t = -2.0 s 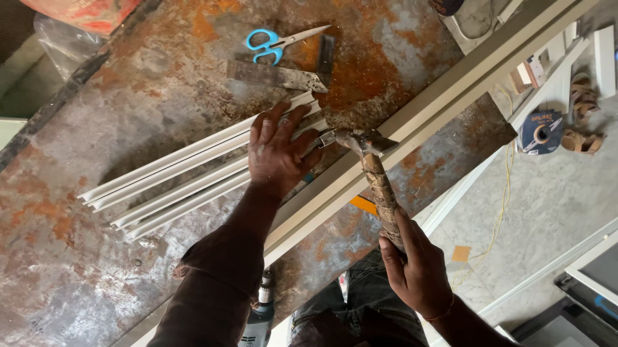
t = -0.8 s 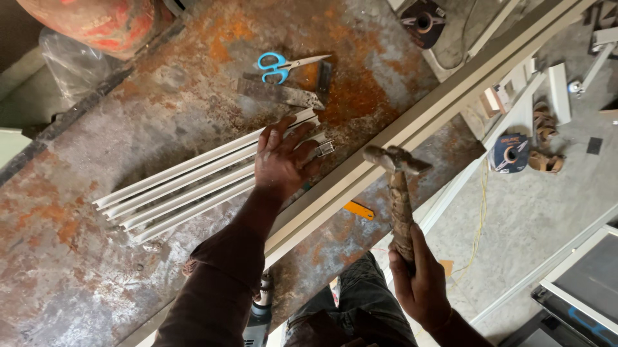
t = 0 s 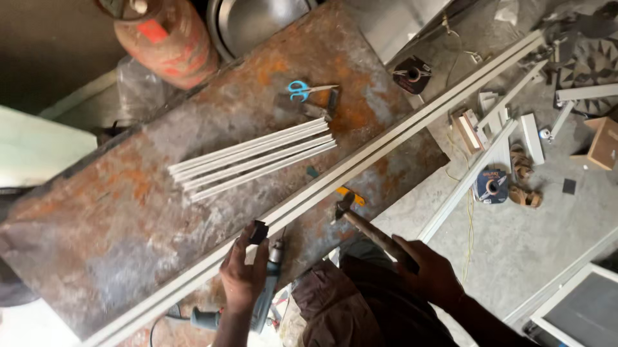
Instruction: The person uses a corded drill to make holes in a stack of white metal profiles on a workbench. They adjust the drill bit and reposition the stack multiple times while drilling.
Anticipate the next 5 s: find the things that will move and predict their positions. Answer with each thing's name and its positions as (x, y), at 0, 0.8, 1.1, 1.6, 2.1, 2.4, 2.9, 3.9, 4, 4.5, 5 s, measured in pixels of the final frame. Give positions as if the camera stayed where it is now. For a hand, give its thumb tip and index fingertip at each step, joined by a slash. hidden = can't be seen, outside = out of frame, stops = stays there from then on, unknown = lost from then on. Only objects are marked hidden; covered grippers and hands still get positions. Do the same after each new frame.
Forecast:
hammer with worn wooden handle: (372, 231) (311, 118) (310, 125) stops
dark teal corded drill: (261, 294) (261, 294) (261, 294) (261, 294) (261, 294) (268, 314) outside (417, 343) (412, 343) outside (334, 344)
small black corner piece: (258, 232) (345, 316) (351, 295) (350, 246) (251, 147) (236, 164) stops
long dark drill bit: (283, 233) (283, 233) (283, 233) (283, 233) (283, 233) (283, 233) (299, 265) outside outside outside outside
left hand: (265, 243)/(250, 228) (354, 320)/(336, 313) (357, 291)/(341, 284) (360, 243)/(343, 232) (299, 319)/(268, 309) (289, 302)/(267, 282) outside outside outside outside outside
right hand: (395, 266)/(396, 236) (340, 127)/(324, 108) (333, 178)/(318, 158) (359, 231)/(343, 226) (259, 137)/(262, 128) (262, 137)/(260, 120) (346, 238)/(336, 221) (437, 344)/(407, 313) (439, 346)/(408, 317) outside/(370, 329) (346, 345)/(330, 297)

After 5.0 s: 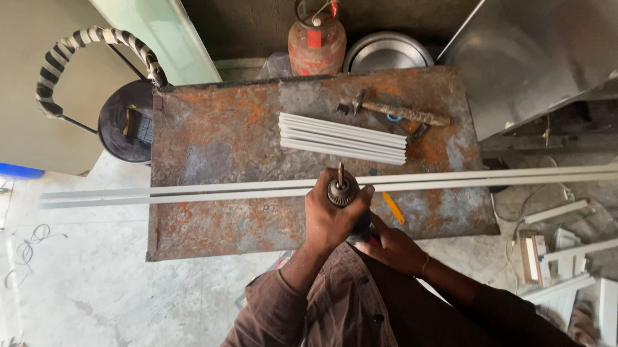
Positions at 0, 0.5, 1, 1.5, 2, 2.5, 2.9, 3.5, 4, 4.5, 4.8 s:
dark teal corded drill: (357, 222) (377, 221) (379, 221) (371, 221) (367, 219) (377, 222) (392, 222) (375, 225) (368, 217) (372, 213) (373, 210)
long dark drill bit: (341, 174) (350, 184) (354, 191) (353, 171) (344, 185) (241, 152) (261, 170) stops
left hand: (368, 190)/(351, 184) (389, 206)/(377, 190) (394, 211)/(381, 195) (384, 211)/(375, 195) (379, 185)/(363, 181) (257, 161)/(265, 161) (270, 206)/(252, 204) (275, 271)/(281, 271) (271, 267)/(277, 267) (280, 270)/(284, 269) (281, 270)/(285, 269)
right hand: (358, 246)/(359, 218) (382, 248)/(377, 239) (398, 217)/(377, 227) (381, 249)/(373, 243) (376, 249)/(369, 241) (394, 258)/(384, 242) (407, 259)/(397, 249) (397, 256)/(387, 253) (396, 247)/(384, 243) (398, 248)/(385, 241) (395, 250)/(387, 247)

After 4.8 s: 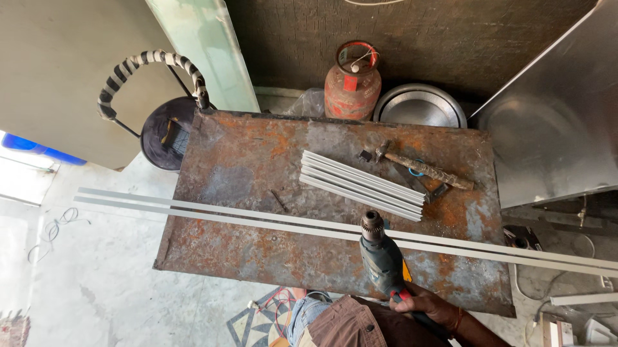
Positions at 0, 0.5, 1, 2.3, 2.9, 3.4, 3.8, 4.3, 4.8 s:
dark teal corded drill: (382, 258) (382, 260) (384, 261) (375, 255) (373, 262) (371, 260) stops
short silver drill bit: hidden hidden hidden (340, 199) (337, 217) (334, 217) (332, 217) stops
left hand: (282, 305)/(286, 305) (284, 304)/(286, 303) (271, 300)/(276, 293) (349, 201)/(368, 212) (348, 223)/(364, 232) (344, 220)/(359, 229) (343, 220)/(358, 228) (342, 219)/(358, 227) (341, 216)/(357, 222)
right hand: (399, 305)/(392, 301) (399, 308)/(390, 304) (399, 305)/(391, 300) (379, 290)/(379, 254) (393, 300)/(374, 271) (388, 296)/(370, 274) (388, 297)/(370, 273) (386, 298)/(368, 272) (385, 298)/(368, 278)

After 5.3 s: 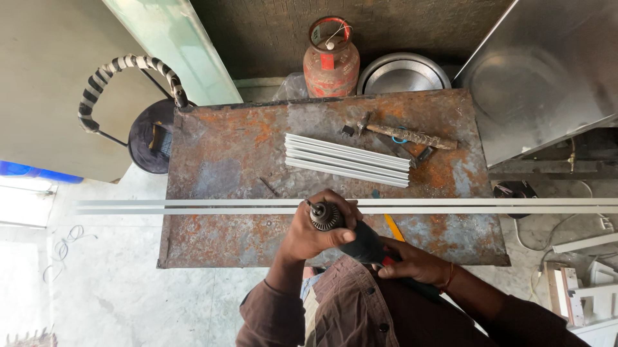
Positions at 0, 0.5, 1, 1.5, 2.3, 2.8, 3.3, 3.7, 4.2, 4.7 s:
stack of short white metal profiles: (347, 160) (347, 160) (347, 160) (347, 160) (328, 150) (328, 257) (326, 265) stops
dark teal corded drill: (361, 242) (362, 247) (359, 246) (411, 259) (600, 321) (602, 265) (521, 334) (452, 298) (437, 271) (434, 266)
short silver drill bit: (311, 205) (302, 219) (294, 223) (366, 276) outside (533, 158) (432, 262) (394, 259) (385, 248) (382, 246)
left hand: (354, 242)/(349, 217) (351, 231)/(343, 223) (345, 228)/(334, 222) (412, 268)/(412, 240) (333, 164)/(336, 136) (333, 279)/(334, 242) (335, 282)/(339, 247) (347, 282)/(343, 250) (352, 286)/(347, 255) (353, 283)/(347, 255)
right hand: (380, 273)/(365, 256) (380, 275)/(364, 241) (378, 275)/(361, 243) (436, 234)/(394, 251) outside/(584, 279) outside/(591, 271) outside/(538, 337) (463, 328)/(472, 290) (450, 297)/(449, 262) (445, 292)/(444, 255)

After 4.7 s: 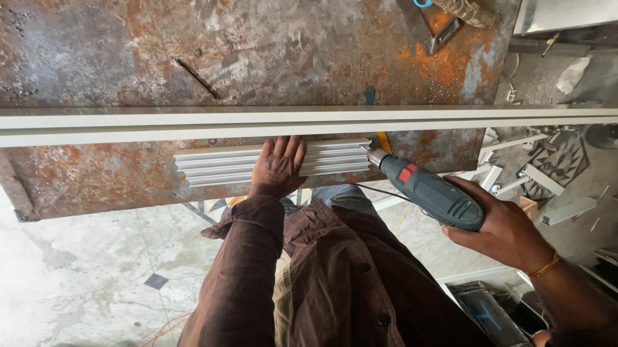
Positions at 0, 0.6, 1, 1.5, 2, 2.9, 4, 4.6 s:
dark teal corded drill: (432, 192) (417, 189) (407, 189) (405, 197) (407, 188) (406, 183) (404, 181) (428, 195)
short silver drill bit: (364, 147) (359, 148) (354, 149) (352, 153) hidden hidden hidden (364, 159)
right hand: (442, 232)/(447, 178) (436, 229)/(424, 164) (435, 231)/(412, 167) (427, 243)/(399, 179) (440, 231)/(409, 164) (450, 222)/(407, 160) (434, 223)/(398, 163) (457, 236)/(435, 173)

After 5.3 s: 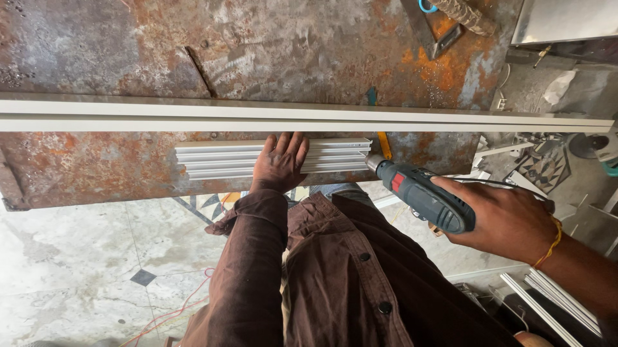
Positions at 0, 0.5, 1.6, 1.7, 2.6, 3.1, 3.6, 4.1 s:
dark teal corded drill: (425, 195) (424, 195) (428, 191) (428, 191) (425, 191) (421, 195) (414, 199) (409, 203)
right hand: (442, 233)/(433, 174) (444, 235)/(432, 174) (446, 231)/(439, 172) (444, 231)/(437, 171) (443, 231)/(436, 171) (433, 233)/(433, 177) (431, 243)/(426, 177) (430, 233)/(415, 182)

